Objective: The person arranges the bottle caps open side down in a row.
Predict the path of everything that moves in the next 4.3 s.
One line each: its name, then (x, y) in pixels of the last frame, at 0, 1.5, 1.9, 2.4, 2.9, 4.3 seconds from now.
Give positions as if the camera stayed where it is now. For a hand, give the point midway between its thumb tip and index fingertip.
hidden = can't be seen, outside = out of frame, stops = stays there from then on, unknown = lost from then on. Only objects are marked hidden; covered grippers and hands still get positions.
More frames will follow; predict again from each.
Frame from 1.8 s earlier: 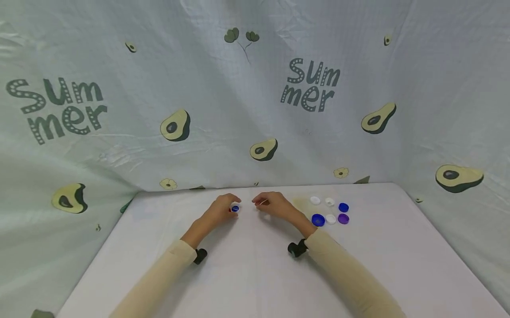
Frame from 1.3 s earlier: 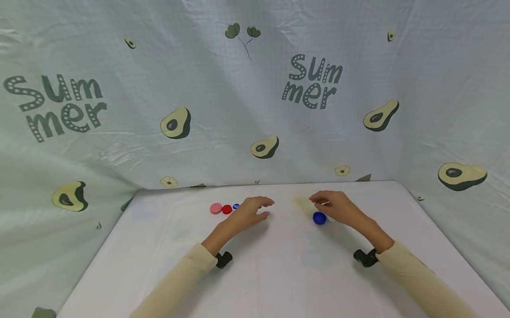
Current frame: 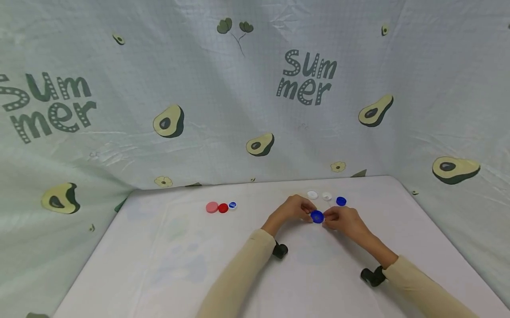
large blue bottle cap: (317, 216) (313, 213) (310, 212) (301, 210) (292, 206) (265, 199)
left hand: (311, 215) (306, 213) (304, 213) (297, 210) (286, 204) (261, 199)
right hand: (320, 221) (314, 216) (312, 214) (303, 217) (294, 207) (264, 200)

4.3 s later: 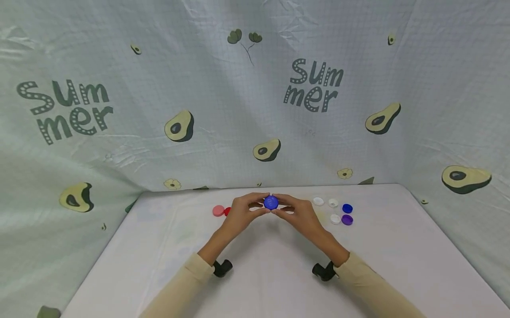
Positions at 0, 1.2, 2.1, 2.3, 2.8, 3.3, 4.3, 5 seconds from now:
large blue bottle cap: (271, 203) (256, 202) (253, 192) (251, 193) (248, 195) (247, 194) (249, 203) (249, 205)
left hand: (266, 204) (252, 202) (244, 193) (242, 193) (242, 196) (240, 195) (243, 203) (244, 205)
right hand: (269, 204) (256, 203) (252, 196) (252, 198) (246, 196) (245, 196) (247, 204) (248, 206)

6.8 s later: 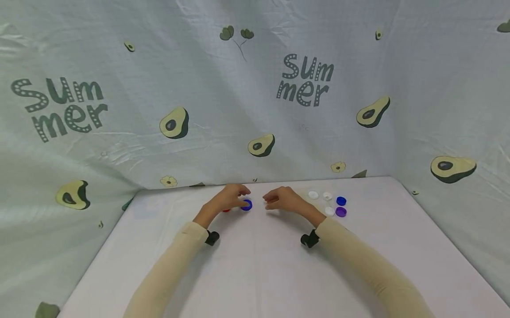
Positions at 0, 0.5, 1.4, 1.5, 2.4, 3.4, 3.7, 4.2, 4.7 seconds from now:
white cap with printed text: (329, 211) (329, 211) (329, 211) (329, 211) (335, 217) (323, 214) (320, 214) (311, 214) (299, 209)
left hand: (247, 200) (275, 205) (315, 213) (318, 213) (330, 218) (319, 215) (316, 215) (307, 215) (297, 210)
right hand: (262, 203) (304, 202) (338, 221) (339, 222) (337, 221) (324, 217) (320, 217) (311, 216) (300, 213)

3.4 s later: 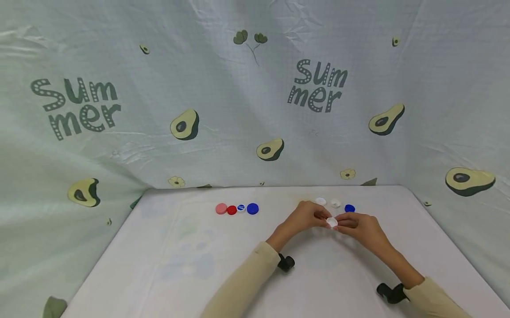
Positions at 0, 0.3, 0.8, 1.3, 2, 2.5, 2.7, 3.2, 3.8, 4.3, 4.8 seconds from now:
white cap with printed text: (331, 223) (327, 223) (319, 222) (307, 216) (290, 211) (280, 208) (277, 206) (272, 210) (262, 211) (252, 212) (243, 212)
left hand: (327, 223) (323, 223) (315, 222) (304, 217) (286, 213) (277, 208) (273, 207) (267, 208) (258, 212) (249, 213) (239, 212)
right hand: (332, 225) (328, 225) (318, 224) (307, 220) (290, 213) (282, 210) (279, 210) (270, 211) (261, 214) (251, 214) (241, 213)

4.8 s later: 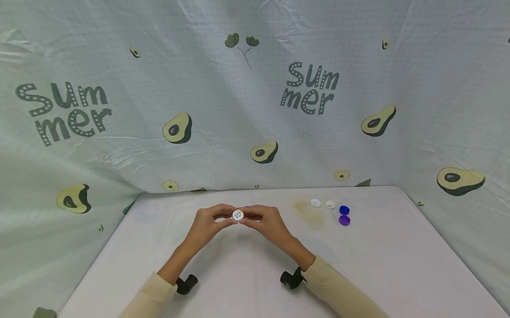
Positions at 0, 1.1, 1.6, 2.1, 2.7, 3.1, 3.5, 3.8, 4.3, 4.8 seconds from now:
white cap with printed text: (237, 216) (223, 210) (221, 213) (217, 216) (217, 221) stops
left hand: (234, 216) (220, 210) (219, 214) (214, 216) (211, 223) (211, 226) (209, 226) stops
right hand: (236, 217) (221, 211) (220, 214) (215, 216) (214, 222) stops

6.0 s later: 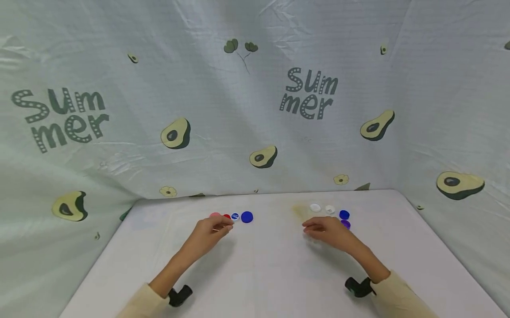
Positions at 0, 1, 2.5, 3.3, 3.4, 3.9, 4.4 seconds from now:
purple bottle cap: (346, 224) (346, 224) (344, 224) (343, 222) (343, 222) (339, 220) (335, 220)
left hand: (229, 227) (306, 235) (339, 226) (338, 221) (338, 221) (334, 220) (330, 221)
right hand: (301, 229) (351, 230) (345, 227) (343, 225) (342, 225) (338, 224) (333, 223)

